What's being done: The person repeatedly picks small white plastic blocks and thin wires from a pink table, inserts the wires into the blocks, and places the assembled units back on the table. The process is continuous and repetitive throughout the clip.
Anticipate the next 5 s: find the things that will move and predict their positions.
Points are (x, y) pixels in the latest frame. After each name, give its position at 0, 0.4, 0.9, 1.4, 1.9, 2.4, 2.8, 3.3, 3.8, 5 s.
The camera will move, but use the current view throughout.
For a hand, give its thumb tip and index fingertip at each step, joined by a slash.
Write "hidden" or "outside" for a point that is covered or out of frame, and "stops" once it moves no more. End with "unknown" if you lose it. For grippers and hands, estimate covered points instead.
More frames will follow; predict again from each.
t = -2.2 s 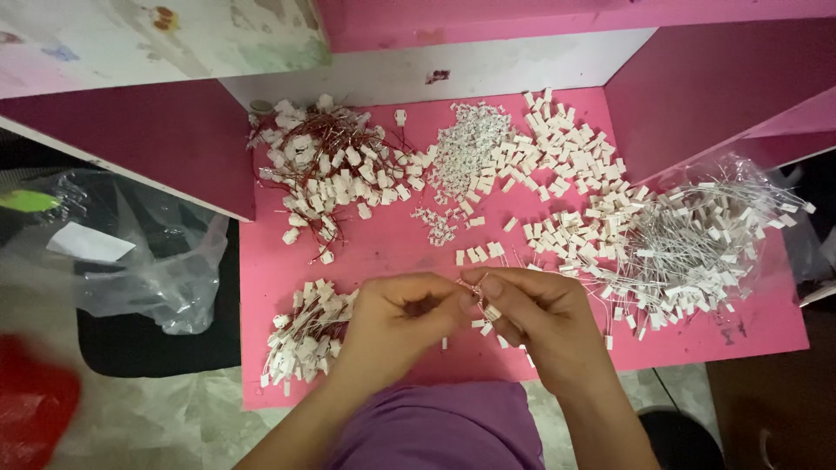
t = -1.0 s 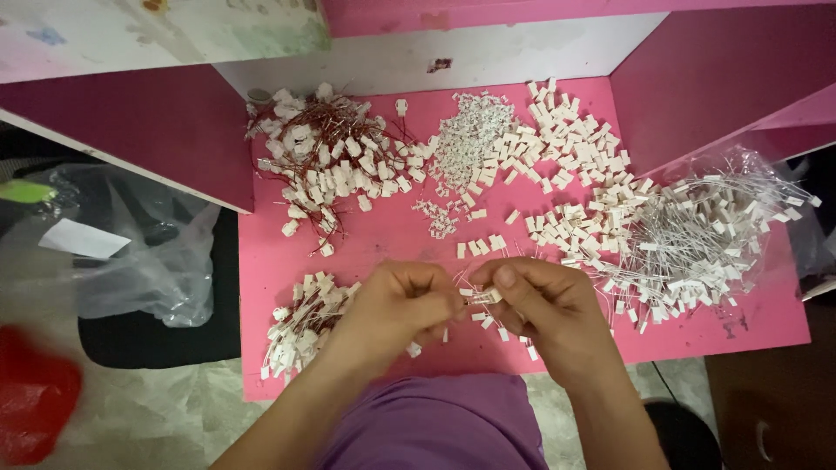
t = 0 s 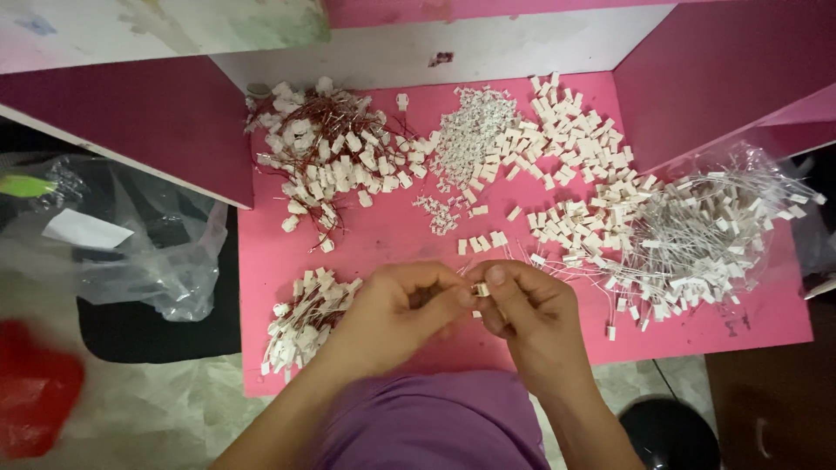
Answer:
white plastic block: (481, 290) (469, 299) (471, 297) (472, 297) (468, 302) (468, 304) (472, 296) (471, 297) (470, 294) (472, 281)
left hand: (461, 298)/(463, 308) (458, 300)/(450, 306) (459, 300)/(459, 305) (454, 296)/(459, 303) (457, 299)/(445, 309) (454, 303)/(447, 310) (456, 299)/(451, 293) (454, 304)/(448, 292) (454, 307)/(447, 294) (413, 212)/(405, 192)
right hand: (496, 271)/(473, 276) (478, 286)/(461, 287) (485, 284)/(465, 287) (485, 285)/(469, 286) (476, 286)/(470, 298) (475, 287)/(465, 301) (484, 282)/(475, 296) (484, 277)/(474, 296) (483, 276)/(472, 290) (481, 261)/(475, 281)

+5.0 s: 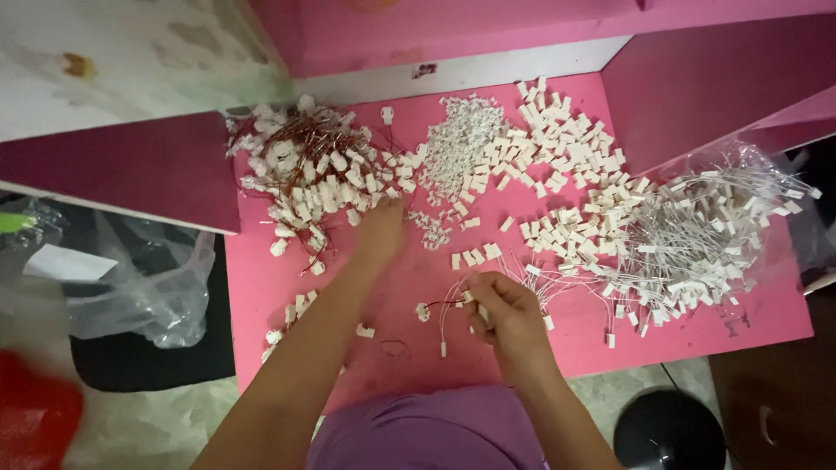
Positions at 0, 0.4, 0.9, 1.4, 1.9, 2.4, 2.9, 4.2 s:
white plastic block: (466, 296) (461, 297) (454, 297) (503, 271) (481, 288) (461, 296) (465, 310) (505, 314)
white socket with red wires: (423, 311) (425, 298) (414, 330) (470, 305) (448, 300) hidden hidden (489, 373)
small plug with white wires: (443, 347) (446, 350) (434, 360) (431, 351) (442, 354) (437, 358) (443, 366) hidden
left hand: (407, 223)/(399, 202) (433, 237)/(436, 235) (439, 290)/(450, 274) (393, 252)/(393, 244) (420, 235)/(415, 235) (449, 289)/(456, 274) (456, 328)/(463, 306) (444, 291)/(432, 286)
right hand: (475, 276)/(469, 296) (461, 265)/(455, 254) (455, 281)/(448, 285) (509, 251)/(499, 265) (480, 273)/(473, 284) (468, 283)/(457, 293) (482, 304)/(484, 303) (504, 296)/(501, 306)

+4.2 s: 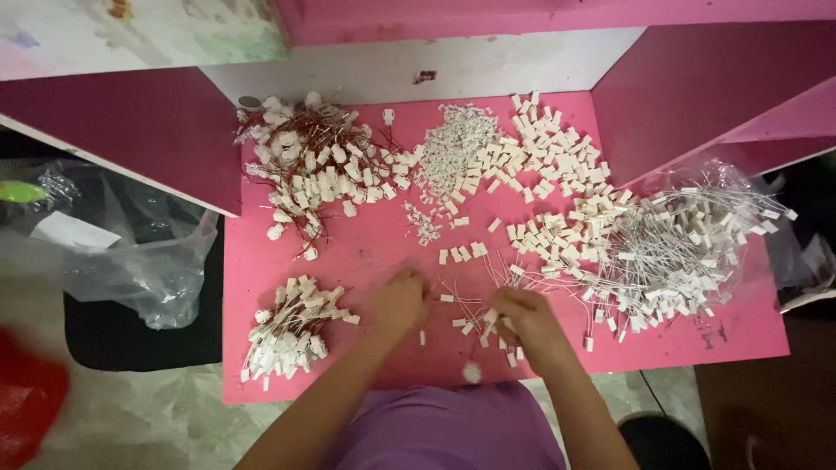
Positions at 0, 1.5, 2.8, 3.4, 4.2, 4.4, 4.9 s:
white plastic block: (490, 316) (506, 308) (492, 302) (481, 299) (474, 297) stops
white socket with red wires: (472, 372) (464, 345) hidden hidden hidden hidden hidden
left hand: (433, 295)/(421, 290) (467, 307)/(472, 302) (464, 312)/(452, 320) (468, 305)/(471, 308) (462, 300)/(463, 301) (462, 300)/(462, 295) (457, 298)/(452, 299)
right hand: (489, 298)/(486, 308) (510, 272)/(486, 273) (503, 281)/(485, 291) (492, 284)/(478, 285) (483, 279)/(472, 283) (480, 279)/(472, 281) (480, 279)/(465, 289)

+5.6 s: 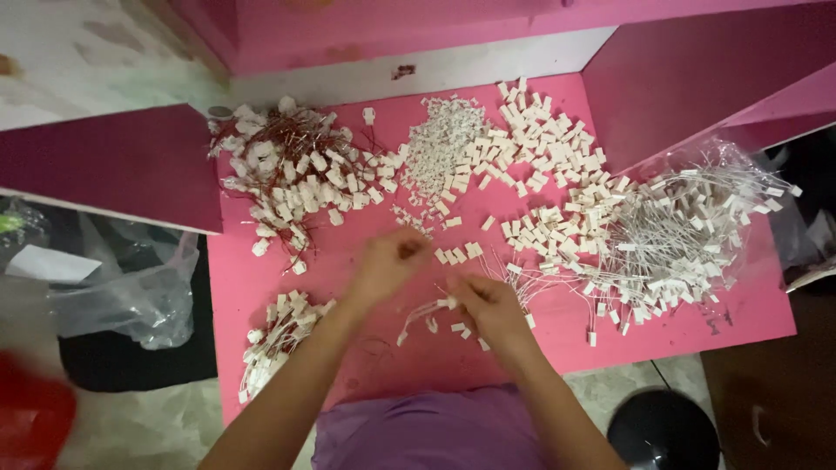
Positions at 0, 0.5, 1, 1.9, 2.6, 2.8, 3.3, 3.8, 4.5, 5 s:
white plastic block: (452, 302) (460, 305) (467, 294) (450, 300) hidden hidden hidden hidden hidden hidden
white socket with red wires: (431, 324) (418, 323) (426, 354) hidden hidden hidden hidden hidden hidden hidden
white socket with red wires: (299, 266) (299, 266) (299, 266) (299, 266) (333, 248) (340, 245) (369, 280) (420, 341) (417, 371) (392, 365)
left hand: (426, 252)/(428, 247) (448, 285)/(458, 279) (462, 311)/(466, 282) (447, 313)/(447, 289) (314, 232)/(301, 230) (351, 250)/(344, 246) (434, 310)/(441, 287) (425, 278)/(433, 272) (451, 314)/(450, 305) (439, 316)/(438, 317)
right hand: (454, 280)/(449, 304) (461, 285)/(447, 291) (480, 276)/(477, 277) (466, 296)/(463, 292) (466, 282)/(453, 286) (452, 289)/(442, 299) (454, 290)/(444, 287) (428, 332)/(428, 331) (485, 287)/(469, 280) (477, 295)/(460, 264)

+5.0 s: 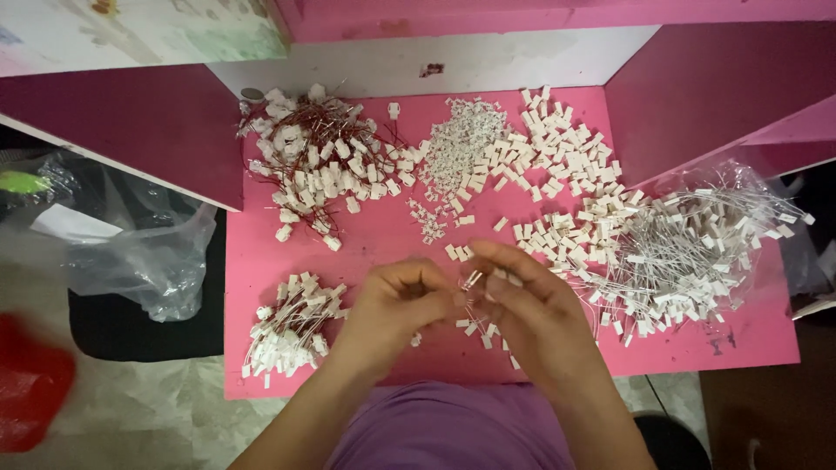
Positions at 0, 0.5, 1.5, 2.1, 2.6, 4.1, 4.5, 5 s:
white socket with red wires: (415, 339) hidden hidden (418, 354) hidden hidden hidden (452, 308)
white plastic block: (499, 275) (493, 290) (481, 307) (477, 314) (494, 314) (473, 306) (470, 308) (500, 300)
left hand: (455, 301)/(454, 302) (448, 322)/(446, 323) (462, 324)/(451, 328) (458, 331)/(450, 332) (455, 331)/(453, 333) (461, 315)/(451, 322) (460, 315)/(451, 322) (410, 258)/(406, 255)
right hand: (496, 281)/(479, 251) (490, 306)/(475, 279) (500, 294)/(480, 294) (494, 303)/(474, 299) (515, 299)/(493, 306) (490, 296)/(473, 296) (487, 300)/(469, 299) (516, 288)/(501, 293)

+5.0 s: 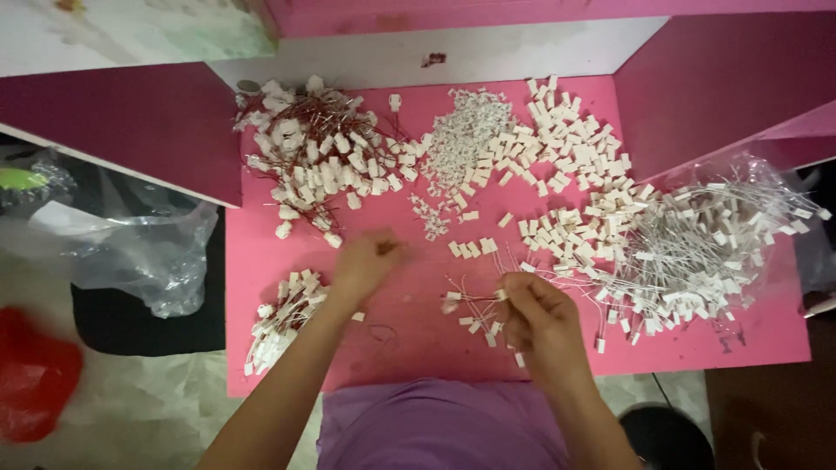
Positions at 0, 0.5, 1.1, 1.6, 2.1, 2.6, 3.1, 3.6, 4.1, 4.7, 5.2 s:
white socket with red wires: (449, 305) (454, 305) (427, 316) hidden hidden hidden hidden (445, 353) (456, 386) (457, 367) (491, 335)
white plastic block: (500, 295) (495, 289) (478, 290) (484, 281) (482, 286) (476, 292) (527, 296) (473, 322) (493, 335) (487, 336) (522, 303)
small plug with white wires: hidden hidden hidden hidden hidden hidden hidden (463, 314) (481, 330) (474, 325) hidden
left hand: (409, 252)/(405, 249) (425, 235)/(420, 227) (465, 281)/(476, 266) (467, 297)/(468, 275) (469, 304)/(464, 282) (466, 305)/(477, 281) (457, 300)/(453, 277) (452, 300)/(449, 295) (463, 242)/(472, 251) (473, 268)/(484, 268) (499, 293)/(502, 291)
right hand: (516, 283)/(501, 288) (504, 277)/(494, 284) (484, 274)/(475, 284) (503, 272)/(499, 280) (500, 272)/(500, 283) (493, 277)/(494, 290) (528, 277)/(523, 285) (467, 299)/(460, 315) (484, 314)/(471, 326) (478, 308)/(465, 323) (526, 270)/(515, 257)

